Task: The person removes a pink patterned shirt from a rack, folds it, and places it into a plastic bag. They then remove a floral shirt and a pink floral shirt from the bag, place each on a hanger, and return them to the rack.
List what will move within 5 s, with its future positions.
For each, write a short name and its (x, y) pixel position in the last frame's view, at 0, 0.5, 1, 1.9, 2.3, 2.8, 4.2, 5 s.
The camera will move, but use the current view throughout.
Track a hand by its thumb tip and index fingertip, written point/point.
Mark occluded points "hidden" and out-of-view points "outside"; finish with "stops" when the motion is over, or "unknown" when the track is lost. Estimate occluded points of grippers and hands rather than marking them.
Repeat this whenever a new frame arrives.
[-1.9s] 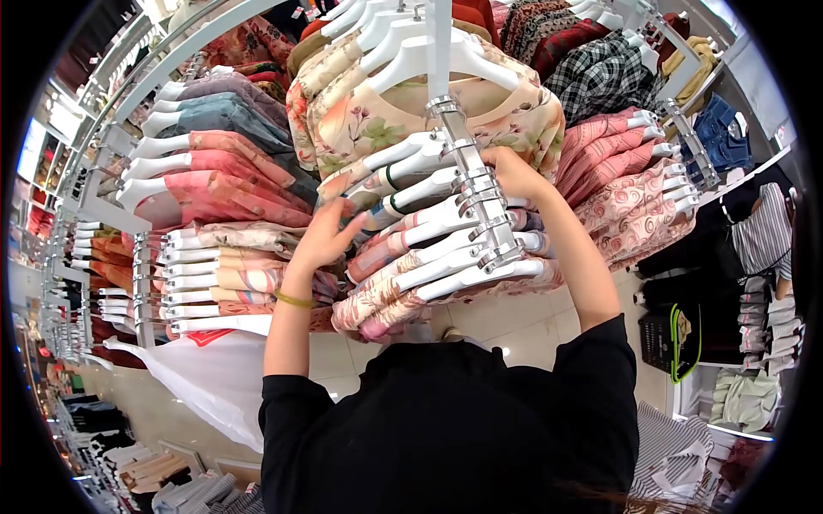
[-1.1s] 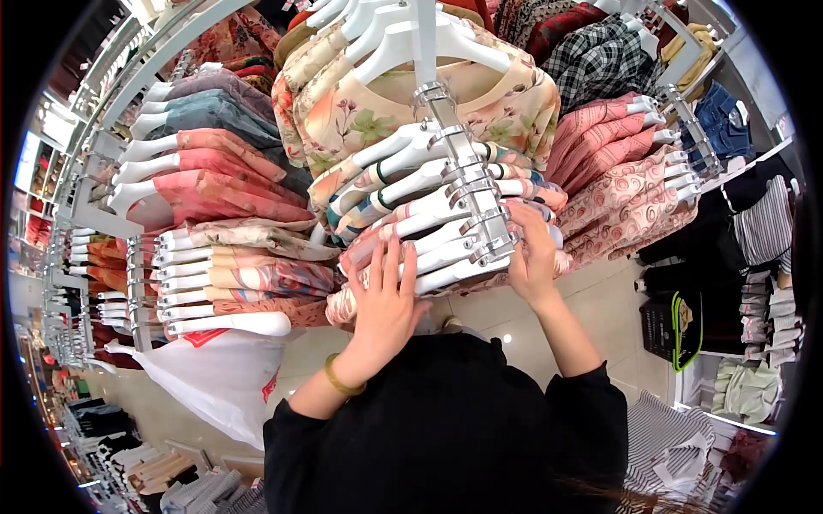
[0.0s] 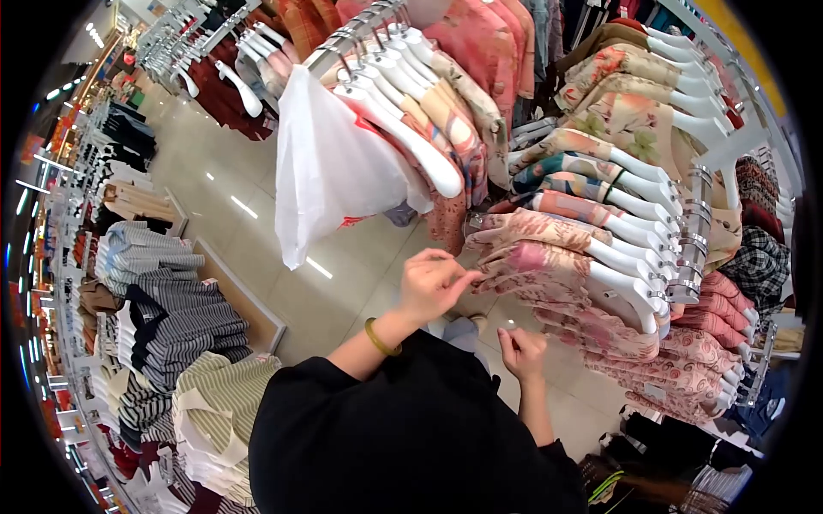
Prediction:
cream floral shirt: hidden (304, 177) (345, 172) (239, 201) hidden hidden (198, 241) (174, 263)
left hand: (473, 277)/(466, 274) (289, 191)/(287, 169) (271, 205)/(277, 176) unknown
right hand: (505, 326)/(511, 339) (309, 237)/(307, 226) (332, 209)/(346, 169) (245, 252)/(272, 208) (282, 170)/(303, 140) (309, 91)/(319, 78) (202, 220)/(194, 217) (197, 237)/(195, 231)

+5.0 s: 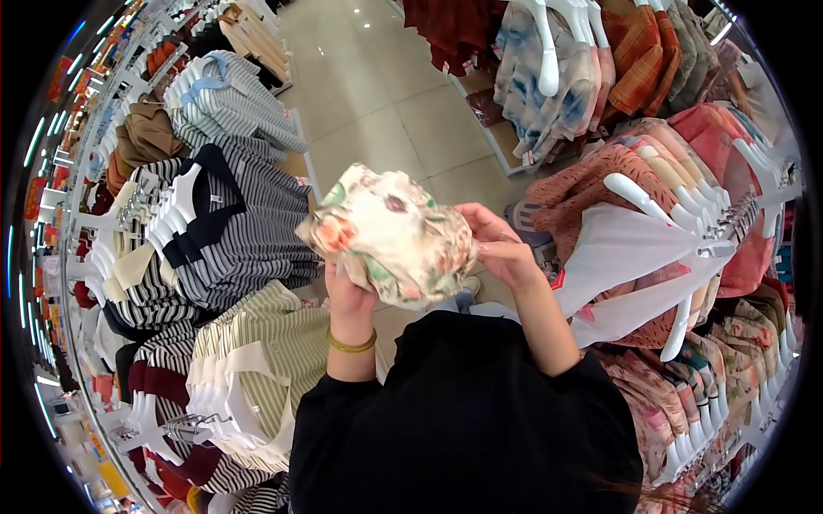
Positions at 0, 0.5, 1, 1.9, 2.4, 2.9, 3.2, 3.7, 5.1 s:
cream floral shirt: (390, 238) (479, 250) (513, 237) (407, 210) (443, 159) (441, 254) (613, 363) (675, 255) (590, 312)
left hand: (349, 248)/(343, 218) (439, 305)/(441, 277) (487, 311)/(493, 267) (254, 151)/(275, 137) (275, 121)/(282, 114) unknown
right hand: (481, 248)/(454, 212) (501, 204)/(485, 204) (530, 179)/(495, 165) (522, 161)/(518, 158) (571, 84)/(562, 77) (669, 60)/(645, 72) (762, 136)/(711, 140) (769, 223)/(762, 211) (679, 307)/(693, 302)

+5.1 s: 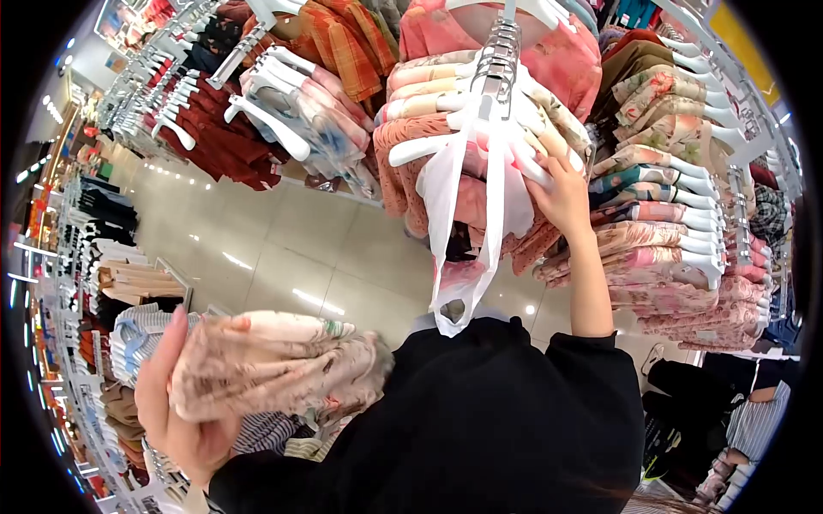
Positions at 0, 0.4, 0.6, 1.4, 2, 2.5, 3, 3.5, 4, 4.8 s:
cream floral shirt: (280, 366) (283, 331) (288, 312) (281, 261) (345, 355) (300, 334) (272, 367) (297, 356) (310, 348) (283, 354)
white plastic hanger: (489, 131) (584, 128) (672, 184) (447, 257) (383, 285) (340, 245) (230, 274) (224, 367) (220, 365) (232, 309)
left hand: (236, 365)/(188, 331) (208, 329)/(192, 313) (190, 312)/(186, 311) (189, 272)/(205, 234) (295, 322)/(308, 267) (220, 329)/(204, 303) (169, 375)/(148, 350) (165, 376)/(151, 378) (184, 366)/(168, 369) (217, 360)/(196, 348)
right hand: (535, 179)/(542, 161) (605, 195)/(615, 188) (656, 246)/(661, 235) (494, 287)/(493, 258) (423, 307)/(413, 282) (387, 284)/(364, 250) (372, 321)/(358, 298) (420, 279)/(413, 270) (438, 288)/(426, 278) (431, 340)/(400, 293)

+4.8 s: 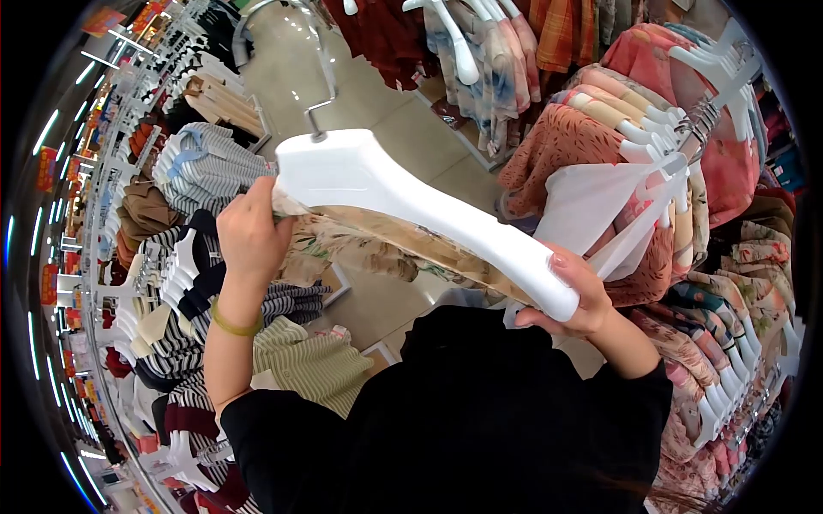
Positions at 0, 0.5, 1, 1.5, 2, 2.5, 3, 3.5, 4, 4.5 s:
cream floral shirt: (373, 247) (375, 252) (372, 255) (390, 265) (410, 257) (384, 228) (388, 195) (392, 152) (357, 139) (356, 159)
white plastic hanger: (341, 171) (332, 184) (269, 209) (274, 244) (315, 228) (345, 159) (360, 78) (340, 18) (295, 40) (300, 62)
left hand: (286, 210)/(275, 186) (327, 221)/(298, 166) (260, 198)/(240, 185) (248, 219)/(245, 215) (288, 207)/(271, 199) (301, 181)/(278, 153) (275, 149)/(247, 129) (220, 167)/(218, 170) (245, 172)/(242, 157) (313, 211)/(308, 188)
right hand: (515, 322)/(529, 264) (506, 308)/(521, 265) (508, 308)/(524, 284) (500, 285)/(527, 271) (541, 249)/(555, 241) (420, 208)/(455, 174) (394, 120)/(410, 73) (402, 28)/outside (354, 38)/(347, 3) (329, 91)/(341, 53)

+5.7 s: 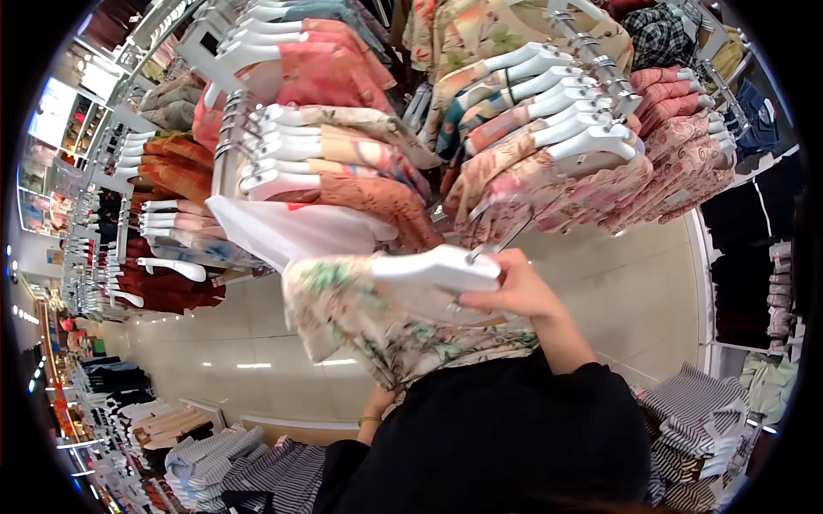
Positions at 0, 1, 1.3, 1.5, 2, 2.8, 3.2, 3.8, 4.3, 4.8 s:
cream floral shirt: (392, 328) (506, 252) (496, 237) (490, 226) (496, 210) (516, 195) (499, 199) (490, 195) (442, 169) (436, 147)
white plastic hanger: (444, 269) (596, 198) (593, 194) (591, 197) (581, 205) (584, 209) (581, 197) (554, 203) (492, 188) (479, 152)
left hand: (403, 383)/(398, 373) (446, 337)/(438, 340) (421, 319)/(418, 309) (409, 311)/(407, 303) (444, 259)/(440, 258) (469, 158)/(469, 143) (449, 166)/(455, 159) (384, 130)/(373, 127) (324, 144)/(328, 113) (325, 175)/(323, 122)
right hand: (462, 303)/(457, 279) (602, 216)/(598, 216) (597, 213)/(596, 210) (591, 213)/(594, 206) (574, 223)/(584, 206) (588, 226)/(585, 222) (587, 212)/(584, 213) (554, 223)/(562, 210) (491, 209)/(503, 192) (478, 166)/(489, 157)

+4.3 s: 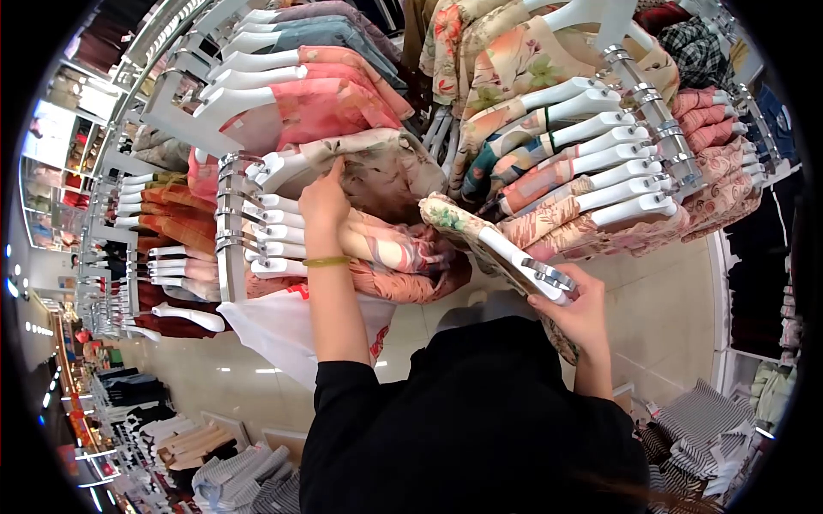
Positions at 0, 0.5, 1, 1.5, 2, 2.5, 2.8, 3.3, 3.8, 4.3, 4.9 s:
cream floral shirt: (478, 247) (469, 213) (493, 209) (496, 209) (497, 202) (478, 199) (490, 207) (494, 212) (501, 218) (480, 227) (475, 225)
white plastic hanger: (534, 271) (518, 220) (567, 165) (569, 162) (566, 173) (541, 218) (553, 218) (554, 217) (553, 216) (544, 210) (538, 209)
left hand: (338, 196)/(340, 158) (342, 232)/(335, 172) (340, 225)/(341, 170) (335, 220)/(341, 172) (340, 223)/(344, 177) (372, 200)/(368, 184) (399, 187)/(394, 167) (398, 197)/(370, 183) (400, 199)/(374, 178) (405, 184)/(386, 175) (399, 158)/(406, 147)
right hand: (531, 296)/(544, 276) (517, 240)/(528, 226) (583, 175)/(570, 184) (586, 174)/(573, 182) (574, 188)/(568, 185) (548, 240)/(554, 213) (558, 242)/(563, 217) (560, 243)/(564, 216) (558, 242)/(563, 214) (554, 235)/(557, 208) (548, 235)/(552, 209)

